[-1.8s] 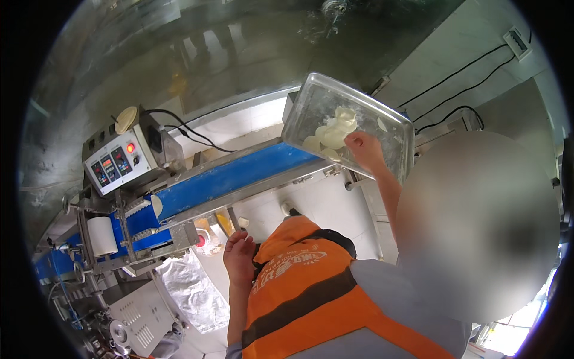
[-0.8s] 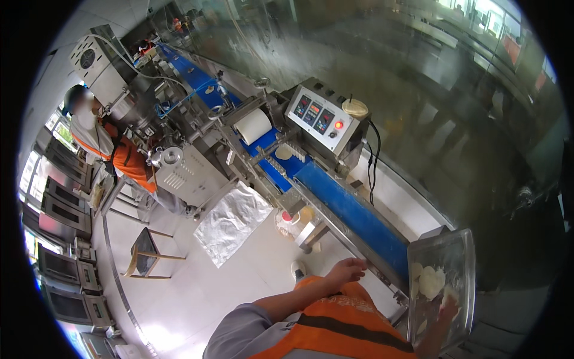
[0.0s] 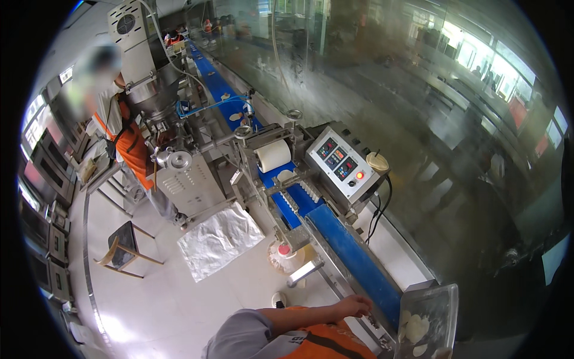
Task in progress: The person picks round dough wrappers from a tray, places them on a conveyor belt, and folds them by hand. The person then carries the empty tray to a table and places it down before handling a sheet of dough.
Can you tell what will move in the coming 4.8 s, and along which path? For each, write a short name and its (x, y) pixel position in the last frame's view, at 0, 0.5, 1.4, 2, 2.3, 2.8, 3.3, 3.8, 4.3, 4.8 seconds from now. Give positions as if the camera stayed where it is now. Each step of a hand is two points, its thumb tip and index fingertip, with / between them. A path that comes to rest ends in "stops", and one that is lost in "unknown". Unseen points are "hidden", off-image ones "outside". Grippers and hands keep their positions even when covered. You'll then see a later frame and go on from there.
round dough wrapper: hidden (364, 286) (352, 256) (322, 219) (315, 209) (314, 193) stops
round dough wrapper: hidden hidden hidden hidden hidden hidden hidden hidden (324, 243) (330, 224)
small stack of dough wrappers: (404, 321) (361, 287) (301, 264) (287, 258) (289, 243) (318, 234) (321, 237) (314, 237) (317, 241) (303, 237)
left hand: (367, 306)/(371, 305) (367, 277)/(380, 283) (299, 264)/(310, 260) (289, 266)/(291, 261) (287, 251)/(296, 249) (312, 250)/(324, 249) (318, 254)/(322, 254) (310, 252)/(314, 251) (309, 253)/(315, 253) (294, 250)/(299, 246)
right hand: (422, 321)/(423, 323) (363, 302)/(367, 295) (360, 254)/(355, 251) (327, 220)/(330, 223) (318, 226)/(324, 220) (318, 253)/(318, 254) (327, 251)/(322, 259) (318, 252)/(316, 256) (336, 249)/(328, 248) (339, 223)/(334, 223)

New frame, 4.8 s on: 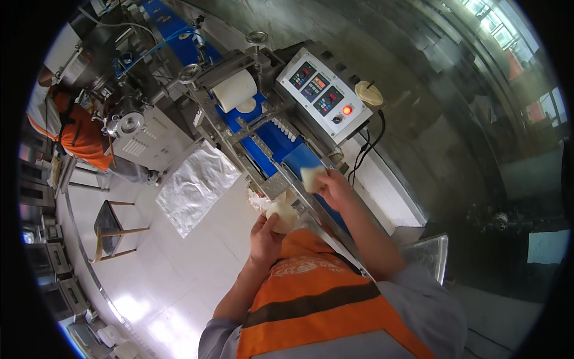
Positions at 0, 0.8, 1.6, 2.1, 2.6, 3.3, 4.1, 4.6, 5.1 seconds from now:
round dough wrapper: (313, 179) (312, 157) (312, 157) (312, 157) (312, 157) hidden hidden hidden hidden
small stack of dough wrappers: (282, 216) (293, 225) (290, 167) (273, 143) stops
bunch of dough wrappers: (406, 276) (406, 276) (406, 276) (401, 278) (400, 278) (419, 277) (364, 224) (306, 225) (277, 233)
round dough wrapper: hidden hidden hidden hidden hidden hidden (416, 237) (372, 219) (307, 167)
left hand: (272, 215)/(278, 207) (291, 223)/(296, 215) (286, 219)/(287, 209) (322, 225)/(326, 218) (332, 234)/(337, 228) (358, 254)/(363, 250) (355, 223)/(364, 228) (290, 217)/(311, 210) (259, 226)/(278, 218)
right hand: (323, 170)/(317, 169) (300, 219)/(300, 215) (316, 186)/(326, 179) (406, 279)/(409, 287) (398, 282)/(399, 288) (432, 282)/(431, 281) (363, 238)/(369, 235) (364, 207)/(356, 200) (309, 163)/(311, 166)

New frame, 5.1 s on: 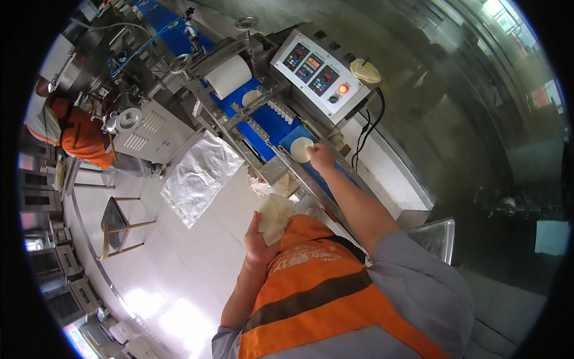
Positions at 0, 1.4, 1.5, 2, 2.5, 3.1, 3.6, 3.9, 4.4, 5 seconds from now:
bunch of dough wrappers: (274, 218) (280, 218) (280, 218) (275, 233) (285, 229) (273, 229) (277, 217) (294, 211) (316, 160) (321, 156)
round dough wrapper: (301, 150) (264, 134) (264, 134) (264, 134) (264, 134) (264, 134) hidden hidden hidden hidden
round dough wrapper: hidden (321, 163) (321, 164) (300, 149) (278, 144) stops
round dough wrapper: hidden hidden hidden hidden (291, 207) (310, 159) (304, 143) stops
left hand: (255, 212)/(275, 203) (280, 217)/(286, 215) (276, 219)/(282, 218) (276, 228)/(279, 221) (285, 219)/(291, 211) (272, 222)/(273, 213) (280, 221)/(278, 206) (295, 215)/(293, 207) (286, 214)/(287, 210) (273, 219)/(272, 212)
right hand: (306, 146)/(309, 150) (338, 157)/(331, 154) (333, 152)/(328, 151) (309, 147)/(314, 149) (295, 206)/(295, 197) (314, 155)/(320, 150) (288, 187)/(294, 179) (297, 205)/(299, 204) (321, 154)/(323, 154) (311, 170)/(320, 162)

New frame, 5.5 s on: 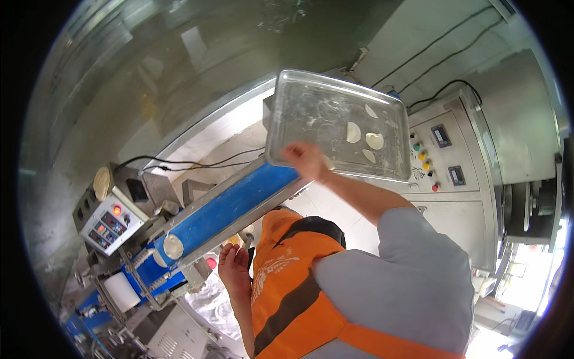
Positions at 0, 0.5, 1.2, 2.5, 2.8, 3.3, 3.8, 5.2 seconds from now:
round dough wrapper: (353, 133) (351, 133) (275, 212) (228, 253) (222, 287) (229, 315) (215, 311) (159, 264)
round dough wrapper: (300, 155) (300, 155) (300, 155) (242, 227) (209, 237) (173, 241) (172, 245) (163, 253)
left hand: (231, 251)/(229, 246) (246, 231)/(245, 226) (271, 219)/(265, 212) (235, 238)/(234, 232) (228, 271)/(226, 264) (233, 301)/(231, 294) (220, 302)/(219, 292) (224, 292)/(221, 286)
right hand: (285, 157)/(288, 154) (344, 135)/(353, 134) (278, 209)/(278, 201) (238, 228)/(237, 224) (206, 240)/(205, 233) (173, 238)/(174, 230) (172, 239)/(173, 231) (170, 247)/(166, 243)

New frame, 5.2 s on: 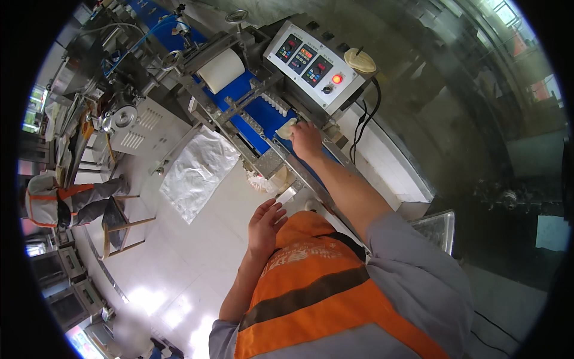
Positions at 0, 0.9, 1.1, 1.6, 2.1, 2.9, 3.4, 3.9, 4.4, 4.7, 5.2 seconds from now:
round dough wrapper: (287, 129) (265, 218) (263, 215) (297, 204) (336, 219) (355, 225) (318, 209) (307, 209) (312, 208) (292, 205) (265, 211)
round dough wrapper: hidden hidden hidden hidden (398, 265) (397, 230) (350, 209) (331, 213) (330, 210) (353, 191) (293, 145)
round dough wrapper: hidden hidden hidden hidden hidden hidden hidden hidden hidden (314, 210) (276, 213)
left hand: (272, 208)/(274, 201) (271, 217)/(273, 208) (271, 220)/(272, 210) (300, 211)/(304, 203) (338, 220)/(342, 216) (360, 230)/(362, 222) (331, 214)/(333, 199) (321, 211)/(323, 202) (327, 212)/(329, 208) (297, 209)/(306, 202) (260, 218)/(269, 201)
right hand: (293, 135)/(295, 130) (288, 146)/(295, 137) (293, 152)/(299, 144) (420, 218)/(422, 217) (392, 264)/(393, 265) (393, 221)/(394, 213) (346, 212)/(350, 204) (335, 213)/(336, 205) (340, 209)/(337, 203) (371, 179)/(363, 177) (306, 137)/(304, 140)

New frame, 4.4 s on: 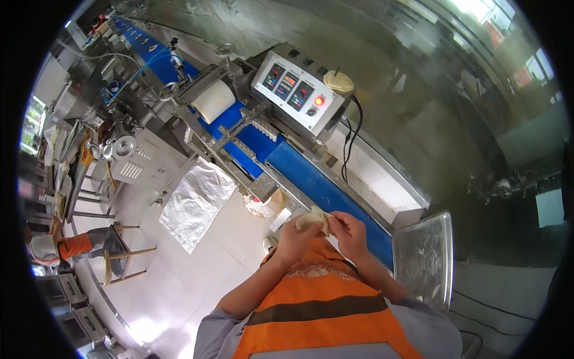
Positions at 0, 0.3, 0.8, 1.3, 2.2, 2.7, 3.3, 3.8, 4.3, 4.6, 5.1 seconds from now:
round dough wrapper: (306, 222) (287, 220) (262, 228) (255, 230) (266, 227) (282, 221) (351, 230) (380, 246) (386, 246) (376, 235) (306, 225)
round dough wrapper: (320, 218) (342, 202) (285, 167) (282, 156) (271, 141) (271, 141) (271, 141) hidden hidden hidden hidden
round dough wrapper: hidden (306, 219) (271, 226) (264, 226) (294, 167) (294, 157) stops
round dough wrapper: (417, 303) (417, 303) (417, 303) (417, 303) (417, 303) (417, 303) (417, 303) (413, 301) (426, 269) (414, 245) (345, 219)
left hand: (320, 224)/(321, 221) (292, 223)/(300, 217) (258, 235)/(265, 219) (254, 236)/(261, 220) (272, 230)/(273, 219) (286, 229)/(291, 221) (348, 229)/(346, 232) (380, 239)/(382, 238) (385, 243)/(392, 229) (376, 235)/(379, 217) (304, 228)/(302, 210)
right hand: (332, 220)/(329, 216) (360, 191)/(353, 190) (296, 160)/(295, 162) (291, 158)/(298, 151) (301, 165)/(304, 162) (283, 216)/(283, 211) (395, 240)/(392, 240) (414, 300)/(415, 301) (428, 277)/(427, 271) (415, 245)/(412, 236) (350, 217)/(341, 209)

